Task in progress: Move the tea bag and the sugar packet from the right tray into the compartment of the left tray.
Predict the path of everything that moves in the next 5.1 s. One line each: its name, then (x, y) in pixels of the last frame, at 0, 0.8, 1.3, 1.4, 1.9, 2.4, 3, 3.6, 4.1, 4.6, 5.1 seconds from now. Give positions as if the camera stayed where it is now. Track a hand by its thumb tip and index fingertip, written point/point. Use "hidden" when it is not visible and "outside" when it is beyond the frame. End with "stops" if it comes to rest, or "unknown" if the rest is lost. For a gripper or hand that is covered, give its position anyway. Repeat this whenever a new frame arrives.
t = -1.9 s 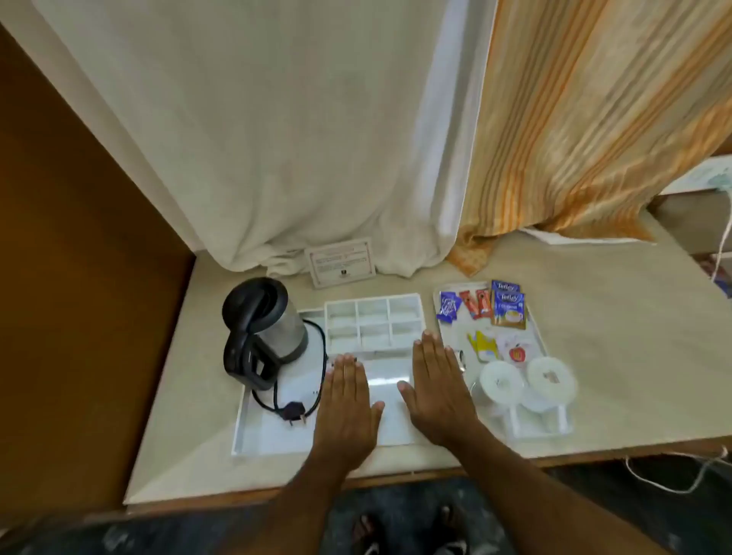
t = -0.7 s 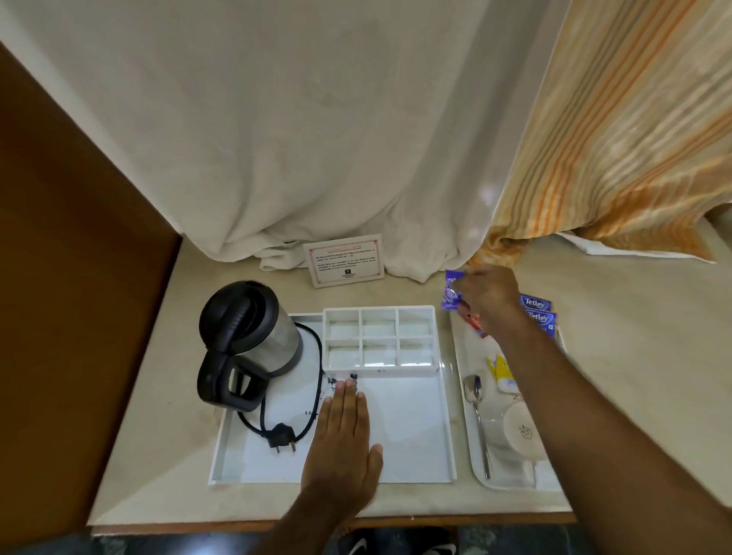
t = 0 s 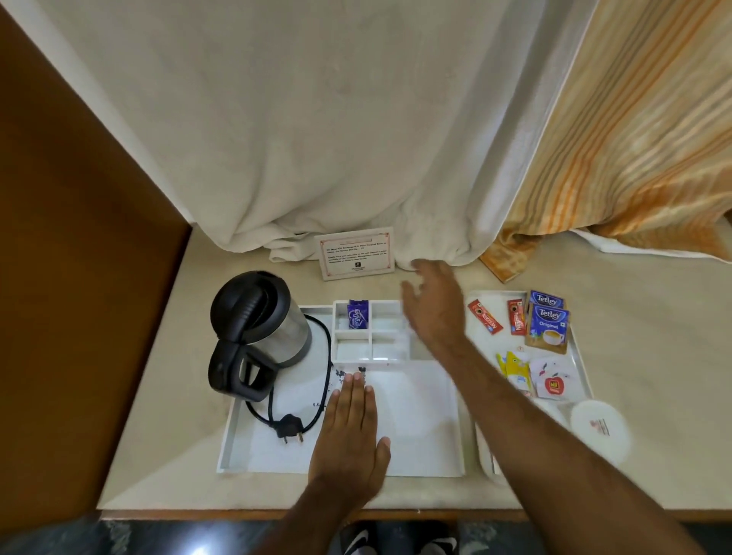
red coffee sachets: (501, 317) (473, 306) (462, 281) (423, 281) (396, 313) stops
blue Tetley tea bags: (547, 323) (547, 323) (547, 323) (547, 323) (547, 323) (544, 309) (417, 304) (419, 305) (425, 316) stops
yellow sachets: (515, 368) (515, 368) (515, 368) (515, 368) (515, 368) (515, 368) (515, 368) (515, 368) (508, 362) (426, 301) (349, 345)
right hand: (405, 281)/(413, 261) (476, 315)/(493, 306) (452, 270)/(459, 271) (416, 273)/(422, 266) (459, 284)/(457, 256) (548, 328)/(549, 299) (429, 308)/(428, 303) (429, 323)/(425, 302) (516, 368)/(500, 336) (415, 306)/(416, 300) (387, 314)/(377, 290)

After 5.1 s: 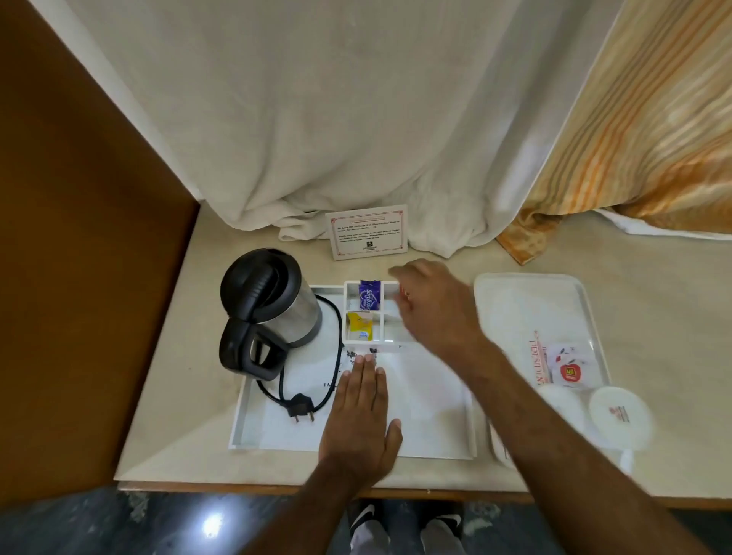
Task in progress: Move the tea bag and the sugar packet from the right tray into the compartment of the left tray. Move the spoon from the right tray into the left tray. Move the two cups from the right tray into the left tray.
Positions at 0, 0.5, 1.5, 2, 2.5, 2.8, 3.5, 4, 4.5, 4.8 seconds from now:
white sugar packet with red logo: (568, 366) (571, 366) (403, 328) stops
metal spoon: (505, 404) (505, 404) (505, 404) (505, 404) (442, 399) (444, 407) stops
white cup with grey mark: (555, 405) (555, 405) (555, 405) (555, 405) (555, 405) (555, 405) (568, 423) (464, 399) (358, 403) (358, 400)
white cup with red logo: (616, 418) (616, 418) (616, 418) (616, 418) (616, 418) (616, 418) (611, 422) (545, 399) (412, 396) (414, 395)
left hand: (396, 421)/(378, 368) (396, 419)/(379, 368) (398, 419)/(379, 366) (397, 421)/(380, 369) (398, 420)/(379, 368) (398, 420)/(380, 367) (596, 459)/(539, 379) (497, 430)/(455, 360) (388, 422)/(366, 381) (283, 417)/(283, 402)
right hand: (402, 294)/(392, 269) (574, 369)/(567, 352) (429, 306)/(426, 287) (508, 376)/(502, 371) (449, 351)/(441, 352) (462, 352)/(465, 339) (579, 457)/(646, 400) (505, 422)/(570, 361) (380, 418)/(423, 361) (462, 382)/(500, 345)

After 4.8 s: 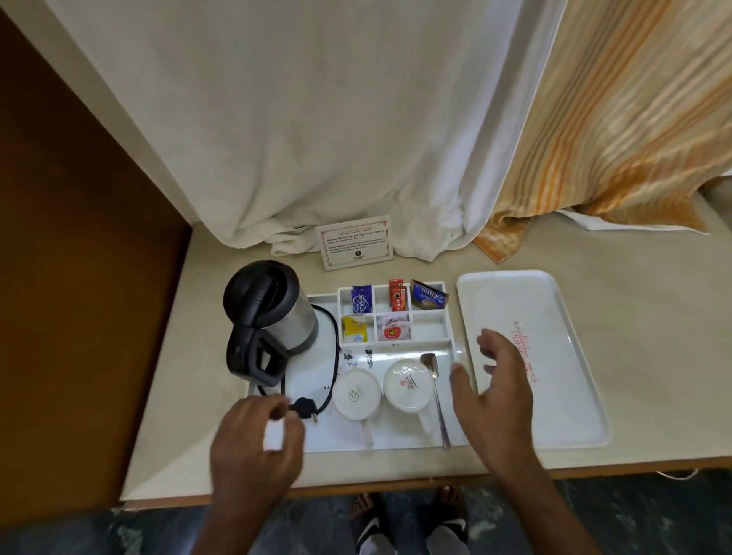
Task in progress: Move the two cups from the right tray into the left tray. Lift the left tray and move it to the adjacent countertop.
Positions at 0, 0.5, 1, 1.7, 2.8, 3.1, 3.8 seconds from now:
purple sachets: (361, 300) (361, 300) (353, 307) (112, 455) outside outside outside
red coffee sachets: (398, 295) (398, 295) (388, 300) (159, 408) outside outside outside
blue Tetley tea bags: (429, 296) (429, 296) (419, 298) (195, 380) outside outside outside
yellow sachets: (355, 328) (355, 328) (347, 337) (140, 497) outside outside outside
white sugar packet with red logo: (393, 328) (393, 328) (386, 334) (190, 451) outside outside outside
metal spoon: (437, 397) (437, 397) (437, 406) (310, 485) outside outside outside
white cup with grey mark: (357, 395) (357, 395) (356, 406) outside outside outside outside
white cup with red logo: (408, 387) (408, 387) (407, 392) (253, 522) outside outside outside
white tray with compartments: (352, 368) (352, 370) (343, 381) (179, 554) outside outside outside
left hand: (289, 412)/(287, 400) (249, 386)/(247, 393) (246, 411)/(241, 411) outside unknown
right hand: (451, 367)/(481, 331) (448, 356)/(455, 352) (423, 359)/(446, 344) (286, 403)/(294, 390) outside outside outside

